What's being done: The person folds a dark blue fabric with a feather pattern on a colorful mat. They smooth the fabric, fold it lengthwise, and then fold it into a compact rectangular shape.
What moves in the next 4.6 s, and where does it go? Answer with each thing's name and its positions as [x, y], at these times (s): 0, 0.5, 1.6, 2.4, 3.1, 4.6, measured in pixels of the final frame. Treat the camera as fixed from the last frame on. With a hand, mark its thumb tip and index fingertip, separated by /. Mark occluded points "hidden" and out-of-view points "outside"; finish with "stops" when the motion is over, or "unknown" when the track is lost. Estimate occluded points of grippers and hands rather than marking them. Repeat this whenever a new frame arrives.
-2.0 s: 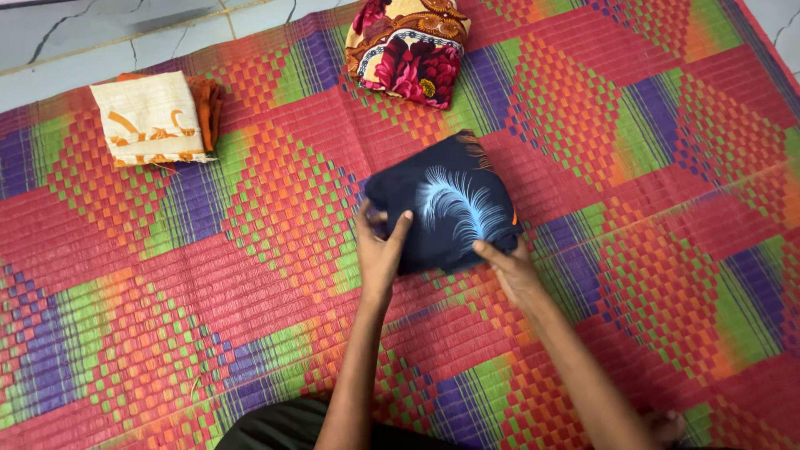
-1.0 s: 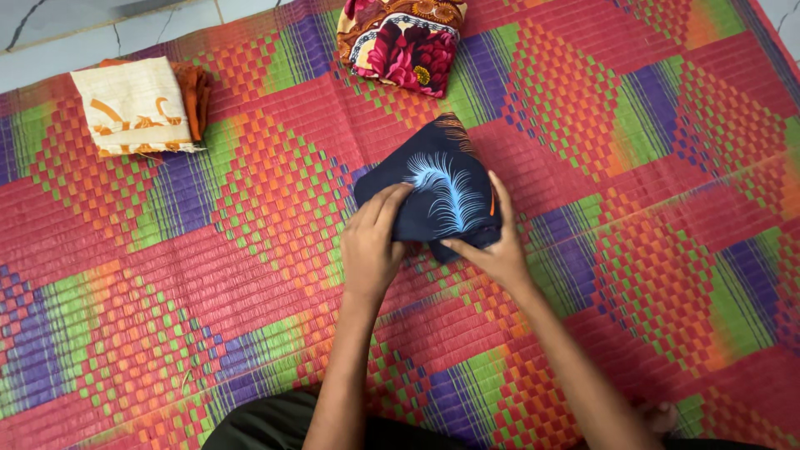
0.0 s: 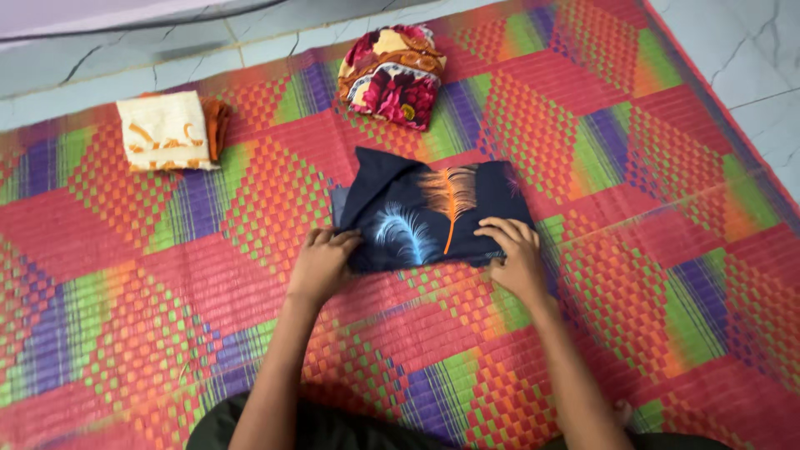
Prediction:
dark blue feather-patterned fabric: [432, 212] [447, 210] [444, 216] [450, 218] [418, 215] [463, 208]
left hand: [345, 265]/[359, 238] [406, 184]/[392, 149] [400, 195]/[387, 175] [454, 226]/[445, 188] [451, 232]/[440, 192] [455, 222]/[449, 187]
right hand: [502, 258]/[484, 234] [513, 212]/[541, 191] [511, 217]/[538, 200] [516, 220]/[545, 204] [445, 221]/[471, 182] [548, 189]/[554, 178]

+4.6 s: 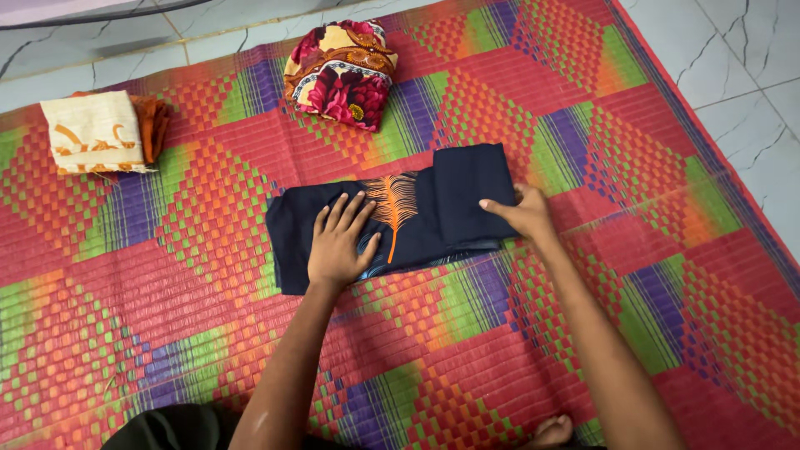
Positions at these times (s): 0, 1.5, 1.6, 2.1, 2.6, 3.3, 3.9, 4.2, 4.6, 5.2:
dark blue feather-patterned fabric: [394, 221] [465, 206] [468, 209] [448, 210] [452, 203] [447, 204] [429, 217] [426, 228] [427, 234] [442, 132]
left hand: [378, 237]/[372, 201] [375, 235]/[369, 202] [374, 234]/[367, 201] [378, 265]/[380, 225] [370, 243]/[371, 234] [296, 201]/[301, 183] [254, 173]/[226, 148] [237, 182]/[222, 161] [172, 192]/[169, 176] [133, 22]/[110, 9]
right hand: [485, 202]/[495, 190] [479, 195]/[496, 168] [478, 198]/[494, 171] [452, 222]/[459, 195] [467, 247]/[453, 206] [584, 204]/[583, 188] [605, 207]/[611, 183] [616, 223]/[626, 207] [671, 211]/[667, 200] [716, 115]/[713, 113]

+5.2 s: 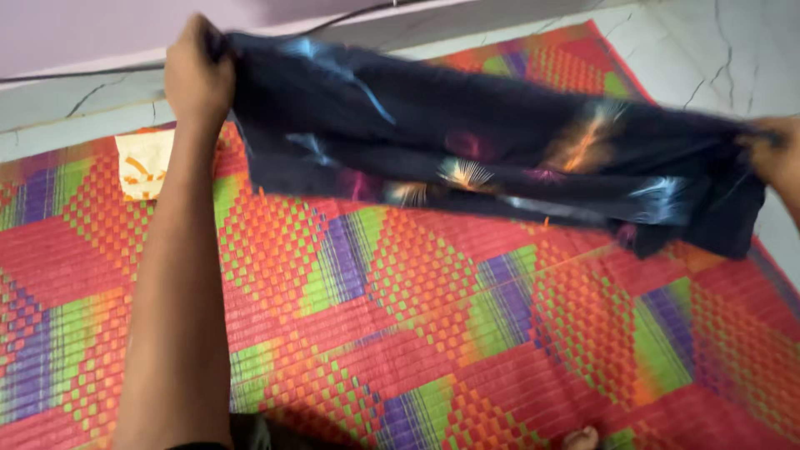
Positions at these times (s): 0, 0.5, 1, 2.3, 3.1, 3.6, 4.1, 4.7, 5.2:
dark blue feather-patterned fabric: [488, 148] [516, 121] [534, 230] [469, 200] [486, 201] [489, 192] [499, 207] [535, 213] [582, 224]
left hand: [223, 50]/[207, 39] [233, 135]/[242, 121] [288, 261]/[292, 242] [366, 235]/[356, 201] [380, 195]/[376, 172] [379, 193]/[376, 163] [434, 248]/[428, 212] [437, 240]/[435, 207] [541, 261]/[542, 226]
right hand: [739, 134]/[736, 132] [793, 208]/[781, 193] [700, 344]/[686, 322] [448, 255]/[450, 227] [452, 252]/[454, 228] [453, 252]/[455, 228] [450, 252]/[452, 227] [541, 239]/[552, 212] [596, 258]/[601, 229]

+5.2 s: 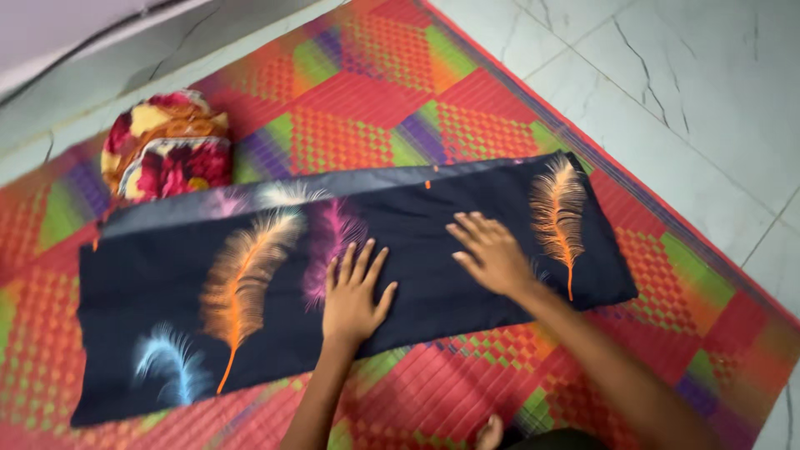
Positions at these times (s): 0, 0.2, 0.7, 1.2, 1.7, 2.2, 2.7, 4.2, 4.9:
dark blue feather-patterned fabric: [362, 275] [367, 278] [379, 272] [379, 272] [379, 272] [379, 272] [379, 272] [379, 272] [362, 267]
left hand: [395, 287]/[384, 249] [395, 291]/[386, 254] [397, 292]/[388, 257] [393, 286]/[387, 253] [406, 284]/[396, 247] [366, 286]/[366, 248] [346, 312]/[334, 272] [378, 310]/[364, 275] [383, 309]/[369, 279]
right hand: [455, 257]/[452, 225] [529, 236]/[532, 209] [531, 239]/[534, 211] [529, 239]/[533, 212] [530, 233]/[533, 209] [531, 234]/[534, 212] [528, 234]/[530, 211] [521, 234]/[522, 208] [560, 233]/[563, 209]

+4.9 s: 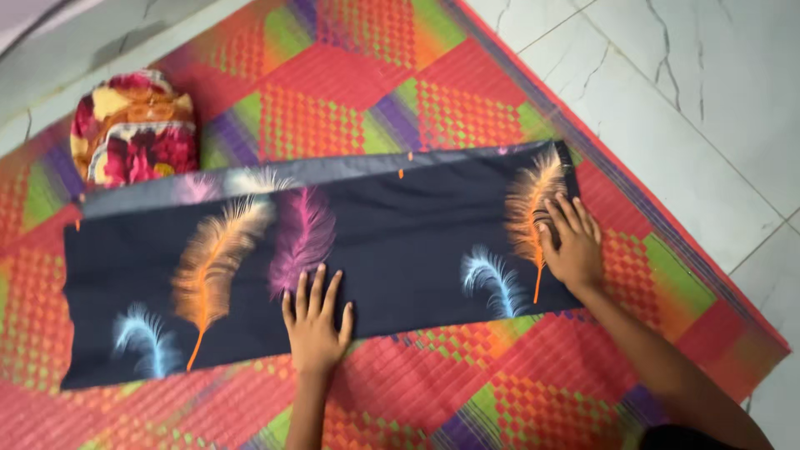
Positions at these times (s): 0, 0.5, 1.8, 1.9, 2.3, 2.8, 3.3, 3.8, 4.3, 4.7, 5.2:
dark blue feather-patterned fabric: [331, 259] [328, 261] [328, 248] [331, 253] [340, 248] [347, 248] [345, 249] [338, 248] [338, 248] [338, 248] [320, 249]
left hand: [350, 305]/[336, 274] [504, 250]/[496, 215] [503, 247]/[495, 211] [502, 248]/[495, 213] [491, 242]/[477, 210] [477, 237]/[464, 207] [395, 210]/[386, 175] [360, 201]/[344, 168] [357, 198]/[341, 167] [351, 199]/[330, 170] [275, 197]/[244, 183]
right hand: [542, 229]/[548, 203] [544, 225]/[549, 199] [517, 189]/[528, 158] [553, 178]/[566, 151] [446, 163]/[442, 143] [433, 177]/[426, 168] [425, 183]/[414, 168] [423, 180]/[413, 168] [421, 179]/[413, 167] [375, 171]/[370, 168] [242, 166]/[233, 179]

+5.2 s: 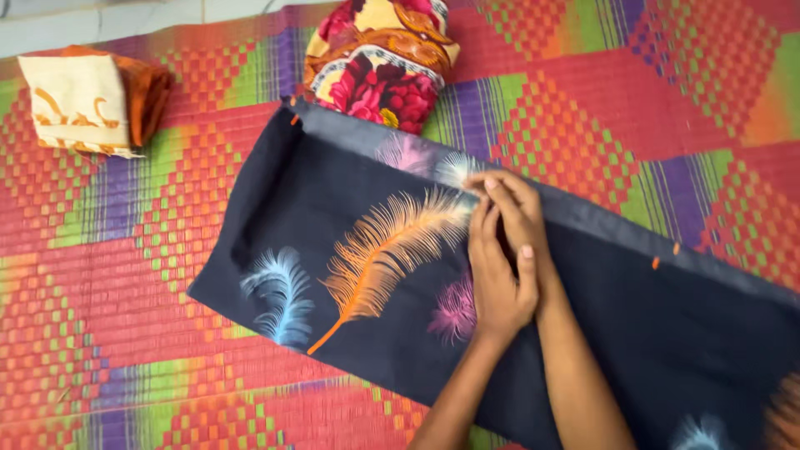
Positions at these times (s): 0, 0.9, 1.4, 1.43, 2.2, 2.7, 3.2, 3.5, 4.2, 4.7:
dark blue feather-patterned fabric: [512, 306] [524, 294] [512, 279] [509, 279] [516, 281] [514, 280] [510, 274] [514, 282] [531, 293] [535, 297]
left hand: [528, 249]/[495, 209] [270, 189]/[261, 152] [272, 123]/[252, 87] [273, 123]/[251, 86] [288, 198]/[271, 163] [403, 238]/[396, 197] [247, 220]/[231, 193] [388, 264]/[365, 223] [429, 265]/[400, 224] [424, 264]/[398, 224]
right hand: [495, 182]/[472, 188] [435, 228]/[424, 204] [431, 217]/[421, 198] [432, 218]/[421, 198] [433, 222]/[420, 196] [431, 221]/[416, 192] [426, 222]/[416, 195] [426, 222]/[416, 195] [439, 228]/[427, 199] [515, 289]/[509, 256]

